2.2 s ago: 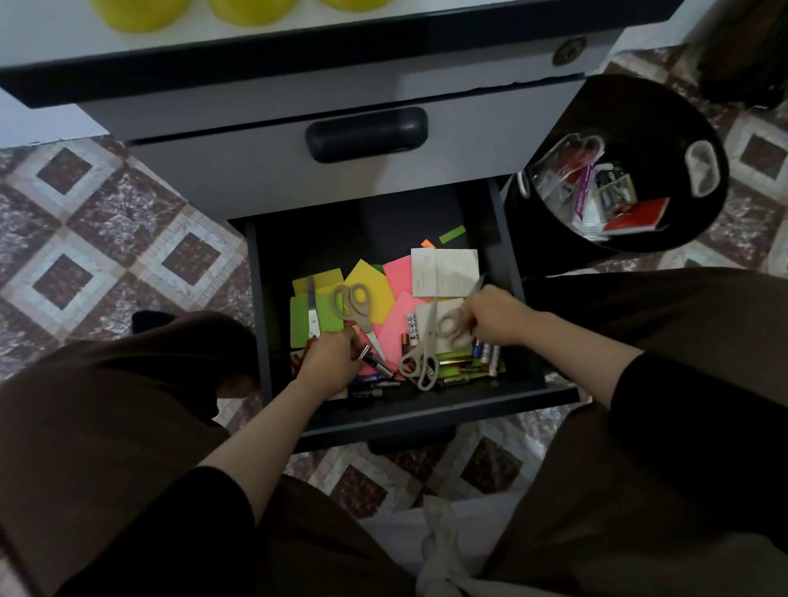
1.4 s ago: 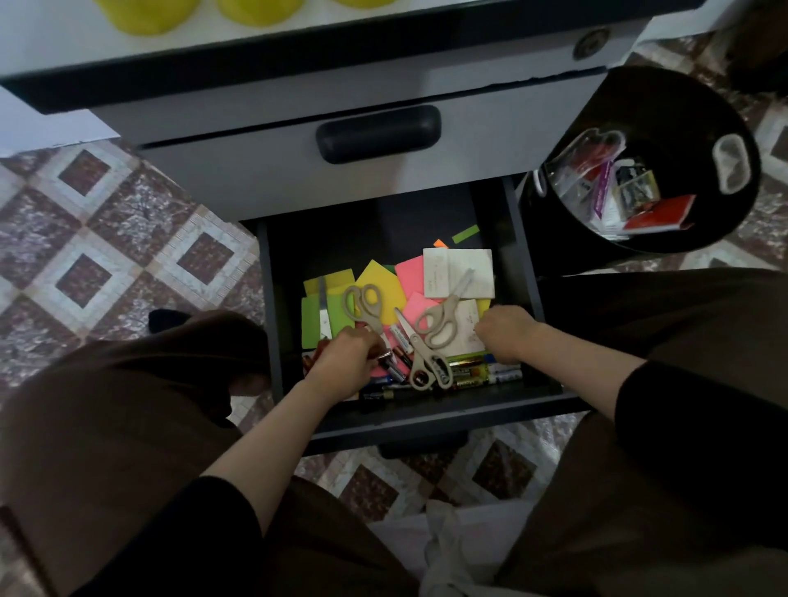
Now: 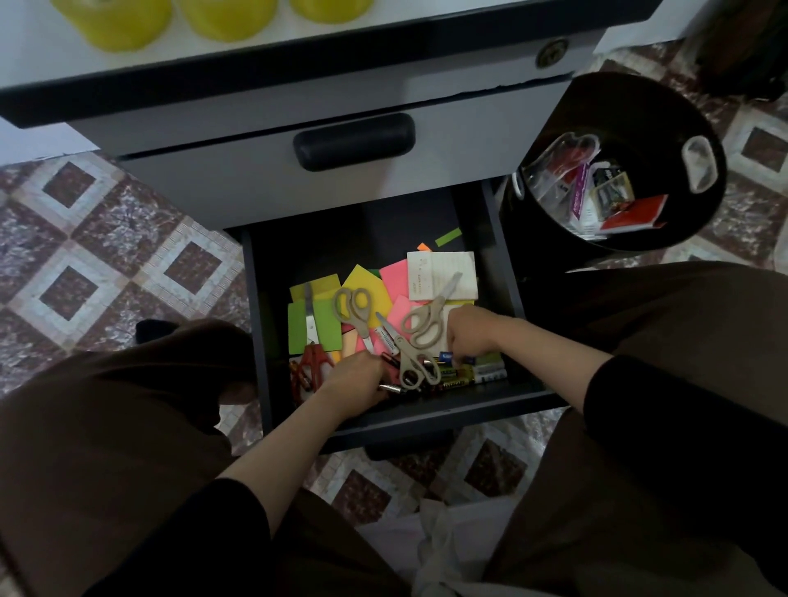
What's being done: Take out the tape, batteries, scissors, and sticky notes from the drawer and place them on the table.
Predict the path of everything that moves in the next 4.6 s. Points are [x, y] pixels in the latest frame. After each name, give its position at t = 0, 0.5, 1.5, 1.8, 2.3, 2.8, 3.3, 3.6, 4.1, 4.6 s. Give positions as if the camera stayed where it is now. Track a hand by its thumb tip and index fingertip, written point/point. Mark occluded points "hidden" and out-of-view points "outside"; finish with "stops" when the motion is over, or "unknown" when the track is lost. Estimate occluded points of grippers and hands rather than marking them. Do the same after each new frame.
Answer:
black and gold battery pair: [389, 374] [372, 332] outside outside outside outside outside outside stops
blue battery: [446, 357] [419, 308] outside outside outside outside stops
left hand: [382, 388]/[383, 383] [372, 348]/[360, 349] outside outside outside outside outside outside outside [315, 214]/[325, 209]
right hand: [451, 365]/[457, 354] [417, 316]/[414, 303] outside outside outside outside outside outside outside [360, 188]/[351, 202]

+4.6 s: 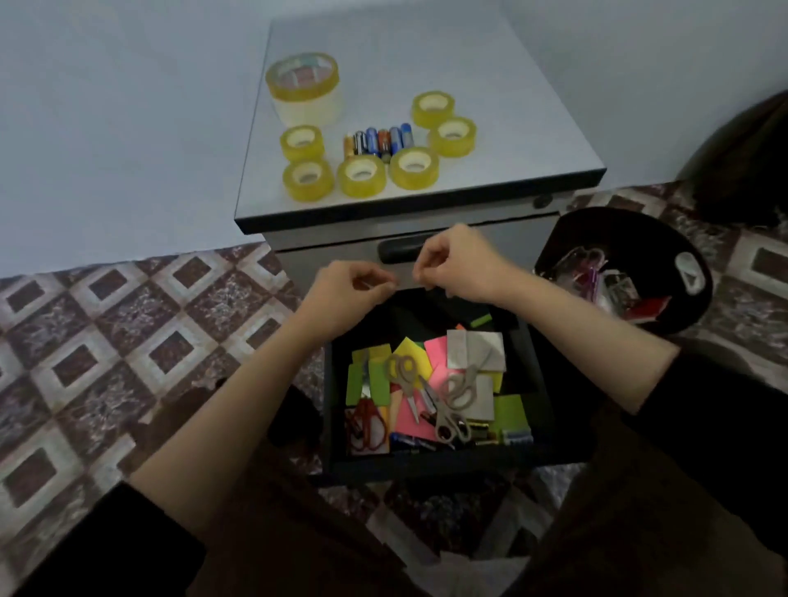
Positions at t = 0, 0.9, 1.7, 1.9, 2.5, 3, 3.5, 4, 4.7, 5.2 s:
copper and black battery pair: hidden hidden [354, 421] [359, 427] hidden hidden [381, 393] [390, 376] [382, 188] [322, 126]
white battery: hidden hidden hidden hidden hidden [420, 415] [431, 392] [436, 375] [438, 202] [418, 126]
red-handled scissors: [366, 402] [368, 408] [392, 385] stops
cream-handled scissors: [442, 412] [441, 413] [438, 380] [441, 381] [447, 388] [453, 393] stops
left hand: [393, 285]/[399, 283] [377, 389]/[375, 402] [368, 377]/[376, 382] [361, 413]/[370, 414] [362, 423]/[361, 425] [360, 424]/[361, 425] [388, 409]/[379, 408] [394, 388]/[394, 389] [394, 195]/[390, 201] [334, 129]/[314, 134]
right hand: [422, 272]/[416, 280] [430, 437]/[454, 396] [431, 384]/[440, 381] [432, 396]/[422, 387] [430, 396]/[430, 394] [426, 415]/[434, 417] [427, 389]/[430, 389] [436, 381]/[440, 382] [434, 203]/[432, 183] [416, 129]/[421, 115]

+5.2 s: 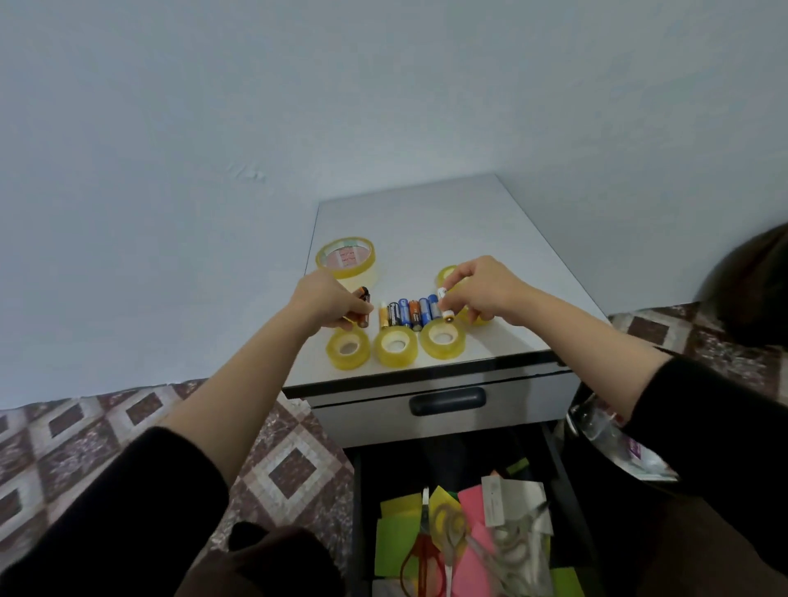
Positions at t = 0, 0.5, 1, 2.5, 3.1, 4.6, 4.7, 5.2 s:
left hand: [372, 306]/[354, 308] [377, 308]/[363, 310] [381, 313]/[362, 311] [333, 307]/[332, 316] [343, 309]/[336, 313] [430, 559]/[431, 554] [431, 560]/[432, 553] outside/[435, 590]
right hand: [443, 308]/[447, 299] [443, 298]/[449, 296] [440, 297]/[445, 291] [467, 277]/[468, 283] [458, 316]/[461, 292] [524, 537]/[517, 538] [527, 540]/[519, 540] outside

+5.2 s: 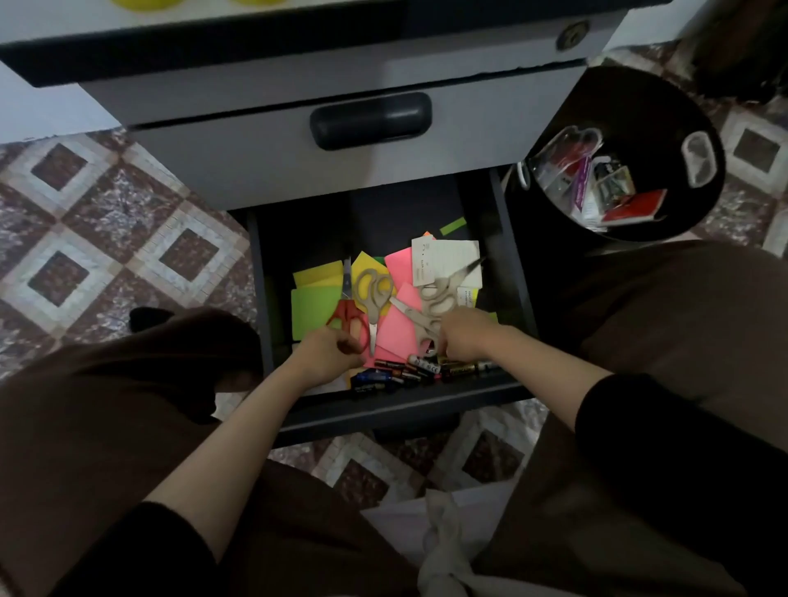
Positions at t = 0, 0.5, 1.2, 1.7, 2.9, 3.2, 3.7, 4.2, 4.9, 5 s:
gold and orange battery pair: [448, 357] [448, 357] [448, 357] [448, 357] [463, 363] [460, 345] [377, 311] [252, 65] outside outside
white battery: [491, 356] [491, 356] [489, 357] [463, 295] [454, 292] [456, 287] [448, 286] outside outside outside
left hand: [363, 355]/[360, 346] [371, 354]/[370, 345] [377, 349]/[377, 339] [439, 358]/[440, 342] [455, 359]/[444, 359] [460, 354]/[456, 343] [390, 321]/[382, 327] [286, 88]/[261, 11] outside outside
right hand: [447, 343]/[444, 343] [482, 326]/[485, 331] [477, 342]/[472, 337] [463, 297]/[470, 289] [462, 291]/[459, 288] [461, 287]/[469, 290] [444, 290]/[446, 289] [421, 12]/outside outside outside

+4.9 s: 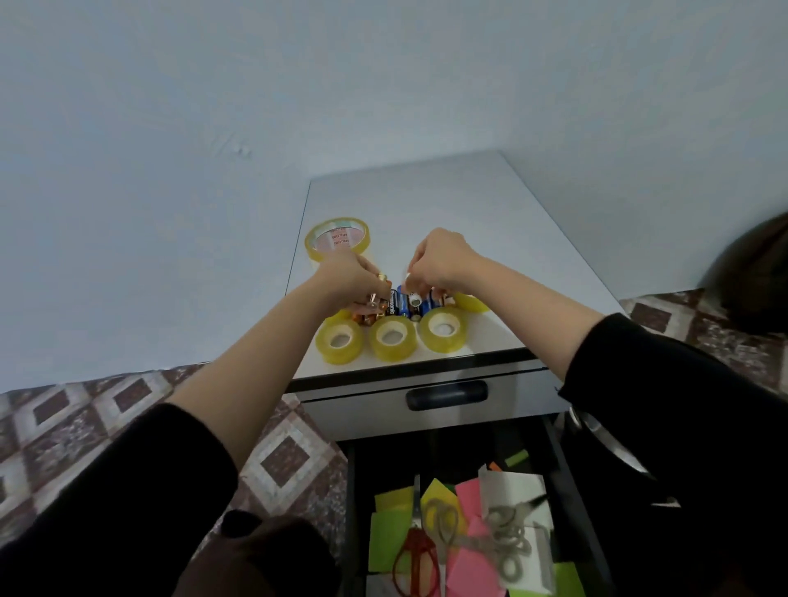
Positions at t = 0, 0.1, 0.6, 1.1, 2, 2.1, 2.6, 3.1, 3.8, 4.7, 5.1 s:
blue and black battery pair: outside outside outside outside outside outside outside outside hidden [441, 568] [430, 577]
white battery: hidden hidden hidden hidden hidden hidden hidden hidden outside [502, 564] [495, 554]
left hand: [390, 297]/[382, 285] [396, 297]/[387, 282] [383, 290]/[381, 283] [429, 467]/[431, 471] outside outside outside outside outside/[465, 585] [447, 577]/[442, 570] [441, 579]/[452, 532]
right hand: [400, 291]/[411, 287] [402, 289]/[410, 287] [419, 283]/[416, 286] [469, 489]/[475, 497] outside outside outside outside outside [491, 565]/[485, 545] [487, 553]/[476, 540]

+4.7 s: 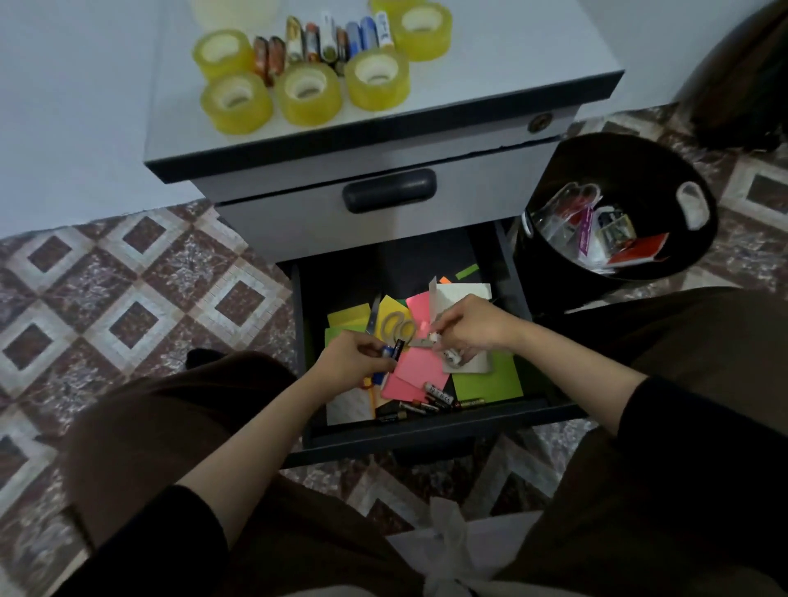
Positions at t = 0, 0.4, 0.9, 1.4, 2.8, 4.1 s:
blue and black battery pair: [389, 358] [373, 357] [327, 228] [252, 28] [274, 54] [268, 52]
white battery: [446, 350] [437, 336] [381, 188] outside [345, 37] [344, 38]
left hand: [395, 364]/[390, 360] [384, 358]/[395, 320] [332, 206]/[340, 187] outside [265, 25]/[267, 21] [367, 348]/[368, 346]
right hand: [435, 350]/[430, 338] [429, 336]/[420, 326] [370, 185]/[359, 172] outside [349, 24]/[351, 26] [432, 346]/[429, 345]

